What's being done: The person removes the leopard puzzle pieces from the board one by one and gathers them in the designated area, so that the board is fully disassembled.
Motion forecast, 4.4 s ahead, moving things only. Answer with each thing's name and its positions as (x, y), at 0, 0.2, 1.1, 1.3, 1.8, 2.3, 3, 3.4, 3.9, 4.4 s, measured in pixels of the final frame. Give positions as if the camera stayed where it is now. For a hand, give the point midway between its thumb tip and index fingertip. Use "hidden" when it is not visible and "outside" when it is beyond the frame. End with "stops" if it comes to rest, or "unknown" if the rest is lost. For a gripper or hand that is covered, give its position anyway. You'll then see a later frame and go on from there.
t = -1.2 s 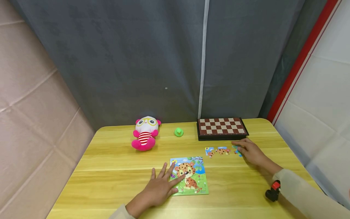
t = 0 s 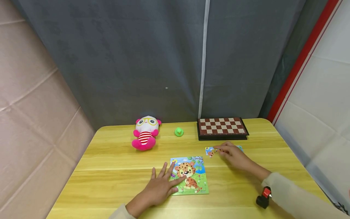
right hand: (218, 151) (213, 153) (195, 161) (191, 164) (183, 169) (178, 176) (177, 179) (177, 178) (179, 175) (180, 172)

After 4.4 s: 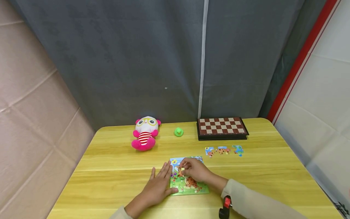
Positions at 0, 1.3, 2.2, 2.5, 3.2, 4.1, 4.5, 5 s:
puzzle piece with leopard cheek and flowers: (178, 172) (191, 170) (209, 165) (213, 164) (213, 165) (212, 166) (212, 166) hidden
right hand: (180, 173) (193, 168) (210, 163) (214, 162) (214, 164) (214, 164) (214, 163) (206, 164)

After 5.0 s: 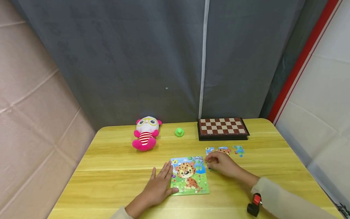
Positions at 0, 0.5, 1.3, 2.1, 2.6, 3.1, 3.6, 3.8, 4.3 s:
right hand: (207, 164) (195, 167) (186, 174) (186, 176) (186, 174) stops

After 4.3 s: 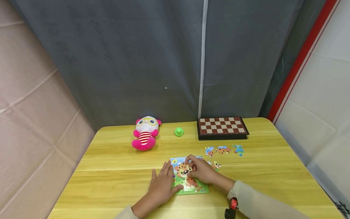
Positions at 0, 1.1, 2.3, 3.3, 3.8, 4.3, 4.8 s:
puzzle piece with leopard face: (188, 173) (196, 167) (223, 164) (229, 165) stops
right hand: (185, 172) (195, 163) (223, 158) (228, 160) stops

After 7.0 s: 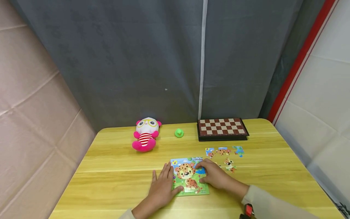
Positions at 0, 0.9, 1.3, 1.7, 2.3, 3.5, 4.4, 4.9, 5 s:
puzzle piece with pond and grass: (201, 174) (201, 174) (201, 174) (200, 174) (200, 174) (210, 168) (231, 165) (243, 164) (244, 164)
right hand: (197, 177) (197, 177) (197, 178) (197, 178) (197, 175) (209, 167) (230, 163) (241, 162) (242, 162)

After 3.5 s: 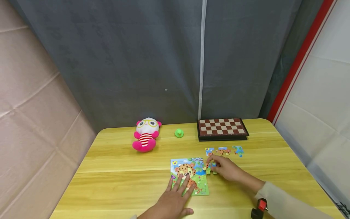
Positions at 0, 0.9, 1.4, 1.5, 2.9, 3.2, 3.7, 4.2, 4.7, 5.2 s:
puzzle piece with pond and grass: (211, 168) (231, 165) (242, 164) stops
right hand: (209, 167) (230, 163) (240, 162) (241, 162) (243, 163) (243, 163) (243, 163) (243, 162) (231, 164) (215, 169)

